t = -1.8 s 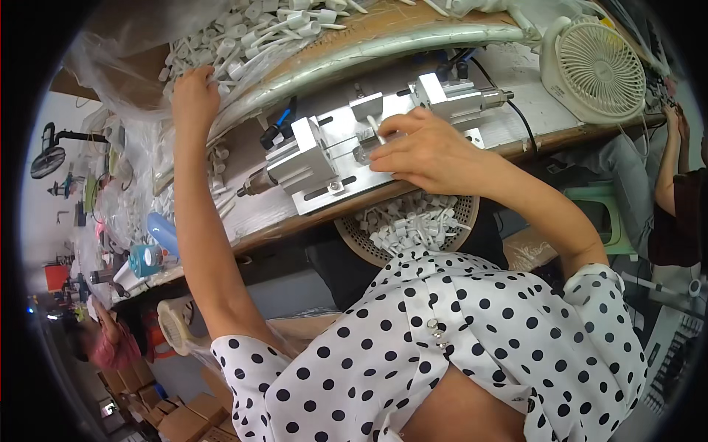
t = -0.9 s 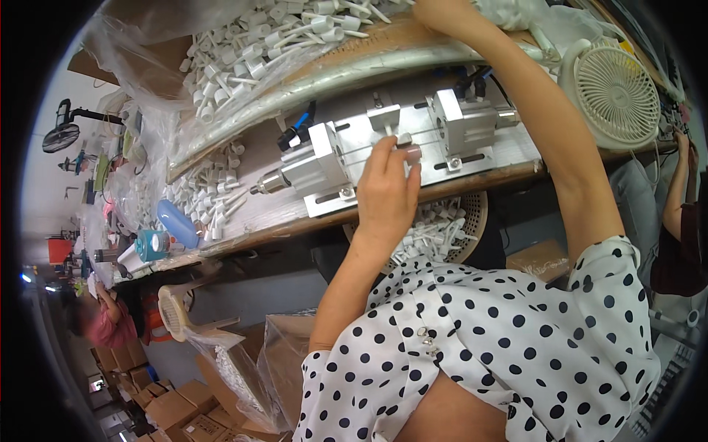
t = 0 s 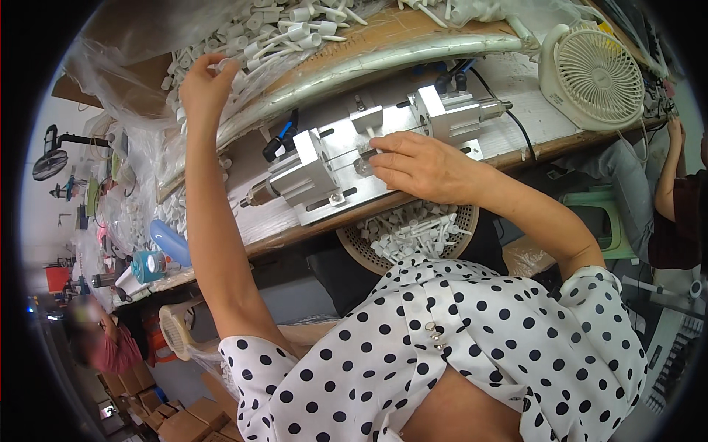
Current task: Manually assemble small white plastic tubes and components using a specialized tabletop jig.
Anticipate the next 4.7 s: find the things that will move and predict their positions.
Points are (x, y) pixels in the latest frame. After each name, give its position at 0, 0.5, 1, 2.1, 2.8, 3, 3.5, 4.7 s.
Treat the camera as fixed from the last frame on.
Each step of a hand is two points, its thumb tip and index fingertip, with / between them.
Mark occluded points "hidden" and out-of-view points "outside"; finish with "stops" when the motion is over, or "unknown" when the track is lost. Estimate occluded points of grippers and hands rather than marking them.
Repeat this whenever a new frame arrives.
white plastic pump head: (372, 137) (391, 172) hidden hidden hidden hidden hidden hidden
white plastic pump head: (225, 66) (305, 137) (373, 135) hidden hidden hidden hidden hidden
white plastic pump head: hidden hidden (418, 19) (389, 174) hidden hidden hidden hidden
white plastic pump head: hidden hidden hidden (289, 94) (381, 154) (401, 209) hidden hidden
white plastic pump head: hidden hidden hidden (401, 2) (410, 109) (395, 162) (370, 135) hidden
white plastic pump head: hidden hidden hidden hidden hidden hidden (332, 16) (398, 185)
left hand: (235, 62)/(222, 64) (315, 144)/(297, 125) (399, 176)/(394, 155) (308, 102)/(288, 92) (390, 153)/(385, 132) (334, 33)/(325, 25) (328, 27)/(315, 19) (318, 55)/(298, 46)
right hand: (391, 180)/(382, 168) (390, 65)/(373, 47) (424, 39)/(411, 15) (401, 8)/(397, 1) (418, 124)/(406, 106) (405, 178)/(401, 160) (389, 179)/(381, 159) (404, 177)/(397, 152)

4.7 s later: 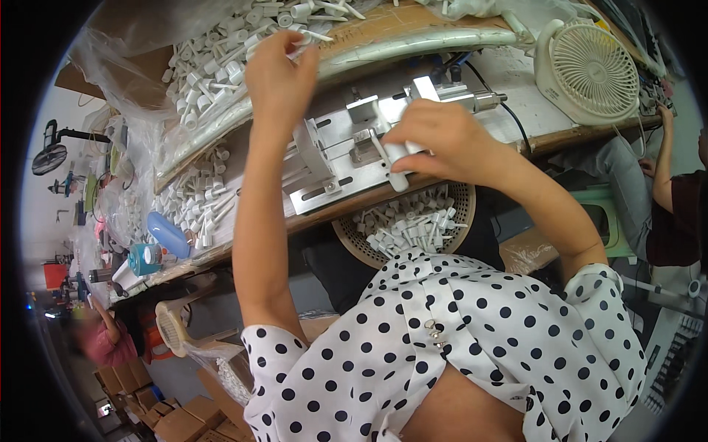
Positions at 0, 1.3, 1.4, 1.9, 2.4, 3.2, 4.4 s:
white plastic pump head: (392, 145) (383, 148) (385, 153) (361, 130) hidden hidden hidden
white plastic pump head: hidden (274, 91) (278, 103) (310, 141) (375, 139) hidden hidden
white plastic pump head: hidden hidden hidden hidden (414, 7) (369, 129) hidden
white plastic pump head: hidden hidden hidden hidden hidden (319, 20) (388, 170)
left hand: (316, 47)/(297, 39) (255, 101)/(270, 91) (263, 111)/(274, 101) (311, 158)/(304, 138) (379, 171)/(376, 153) (304, 35)/(308, 28) (303, 81)/(315, 63)
right hand: (399, 166)/(392, 141) (389, 173)/(384, 152) (391, 174)/(386, 154) (385, 168)/(379, 150) (420, 9)/(410, 3) (389, 164)/(389, 155) (420, 155)/(410, 138)

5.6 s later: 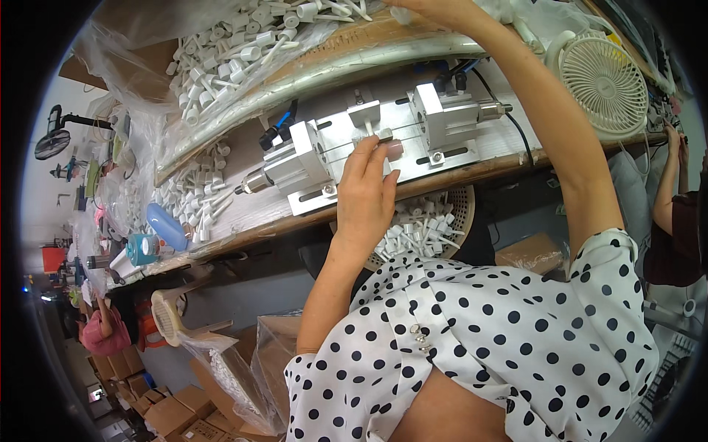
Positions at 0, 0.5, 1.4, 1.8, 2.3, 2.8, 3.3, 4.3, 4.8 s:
white plastic pump head: (372, 135) (377, 152) hidden hidden hidden hidden hidden hidden hidden
white plastic pump head: (400, 14) (404, 34) (382, 162) hidden hidden hidden hidden hidden hidden
white plastic pump head: hidden hidden (296, 107) (371, 136) (378, 152) hidden hidden hidden hidden
white plastic pump head: hidden hidden hidden (407, 13) (412, 97) (377, 153) (399, 193) hidden hidden
white plastic pump head: hidden hidden hidden hidden hidden hidden (230, 76) (371, 129) (377, 213)
white plastic pump head: hidden hidden hidden hidden hidden hidden (443, 9) (403, 29) (370, 133)
left hand: (392, 175)/(385, 150) (392, 168)/(384, 142) (303, 119)/(290, 97) (375, 179)/(380, 156) (379, 160)/(376, 132) (261, 60)/(254, 60) (245, 74)/(234, 67) (397, 171)/(392, 147) (278, 51)/(292, 44)
right hand: outside (392, 38)/(385, 28) (380, 98)/(376, 80) (413, 13)/(425, 11) (422, 110)/(429, 93) (389, 169)/(392, 157) (438, 7)/(440, 5) (397, 38)/(388, 22) (381, 181)/(386, 163)

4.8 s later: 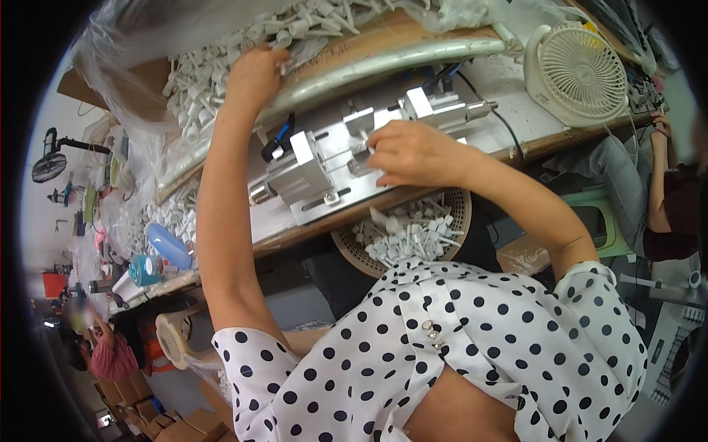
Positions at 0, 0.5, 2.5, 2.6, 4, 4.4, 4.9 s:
white plastic pump head: (366, 140) (381, 174) hidden hidden hidden hidden hidden
white plastic pump head: (285, 66) (271, 115) hidden hidden hidden hidden hidden
white plastic pump head: hidden hidden (246, 86) (241, 85) (365, 136) (397, 211) hidden
white plastic pump head: hidden hidden hidden hidden (406, 88) (384, 162) (363, 138)
left hand: (272, 68)/(284, 60) (245, 87)/(267, 82) (244, 92)/(254, 75) (233, 88)/(243, 72) (395, 166)/(380, 149) (257, 71)/(264, 56) (253, 72)/(252, 61)
right hand: (379, 185)/(383, 167) (368, 47)/(367, 40) (393, 186)/(385, 161) (389, 187)/(384, 165) (407, 104)/(401, 82) (393, 181)/(386, 163) (380, 181)/(378, 164)

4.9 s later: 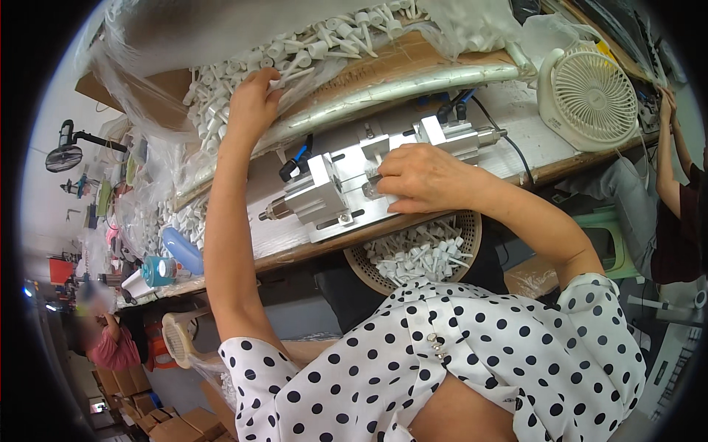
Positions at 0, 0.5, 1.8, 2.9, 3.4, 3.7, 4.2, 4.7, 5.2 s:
white plastic pump head: (281, 81) (386, 172) hidden hidden hidden hidden hidden hidden hidden
white plastic pump head: hidden (388, 47) (390, 195) hidden hidden hidden hidden hidden hidden
white plastic pump head: hidden hidden (313, 163) (391, 200) hidden hidden hidden hidden hidden
white plastic pump head: hidden hidden hidden (411, 94) (379, 161) (398, 201) hidden hidden hidden
white plastic pump head: hidden hidden hidden hidden (280, 85) (331, 171) (380, 158) hidden hidden
white plastic pump head: hidden hidden hidden hidden hidden hidden (397, 83) (379, 162) hidden
white plastic pump head: hidden hidden hidden hidden hidden hidden hidden (281, 87) (381, 179)
white plastic pump head: hidden hidden hidden hidden hidden hidden (406, 57) (406, 57) (405, 72)
left hand: (273, 90)/(272, 79) (402, 191)/(395, 181) (326, 171)/(316, 152) (351, 133)/(341, 121) (282, 89)/(274, 81) (344, 175)/(334, 168) (406, 187)/(396, 175) (277, 94)/(276, 80) (401, 197)/(383, 189)
right hand: (393, 204)/(392, 188) (389, 56)/(391, 44) (381, 80)/(373, 68) (408, 115)/(411, 96) (391, 211)/(389, 192) (368, 90)/(374, 77) (397, 101)/(400, 85) (394, 204)/(393, 188) (391, 43)/(408, 38)

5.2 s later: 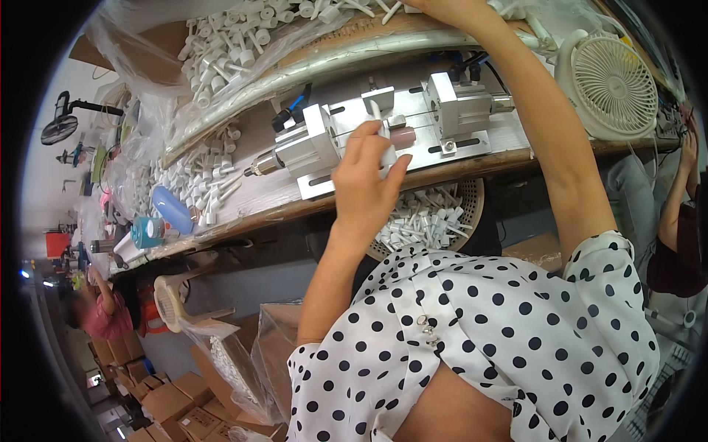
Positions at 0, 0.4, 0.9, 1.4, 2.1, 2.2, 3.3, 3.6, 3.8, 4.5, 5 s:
white plastic pump head: (383, 135) (382, 117) hidden hidden hidden hidden hidden hidden hidden hidden hidden
white plastic pump head: (418, 23) (416, 35) (415, 89) hidden hidden hidden (392, 150) (382, 130) (385, 136) hidden hidden
left hand: (403, 156)/(384, 146) (410, 156)/(397, 136) (346, 43)/(351, 30) (300, 129)/(300, 121) (402, 194)/(406, 186) (418, 195)/(423, 189) (415, 218)/(421, 213) (408, 222)/(412, 217) (394, 232)/(398, 227) (362, 248)/(355, 238) (345, 213)/(334, 200)
right hand: outside (412, 47)/(409, 30) (421, 117)/(417, 109) (430, 120)/(421, 113) (438, 128)/(429, 101) (438, 129)/(428, 105) (412, 159)/(407, 148) (401, 149)/(399, 141) (398, 149)/(396, 136) (464, 215)/(466, 202) (477, 192)/(482, 184)

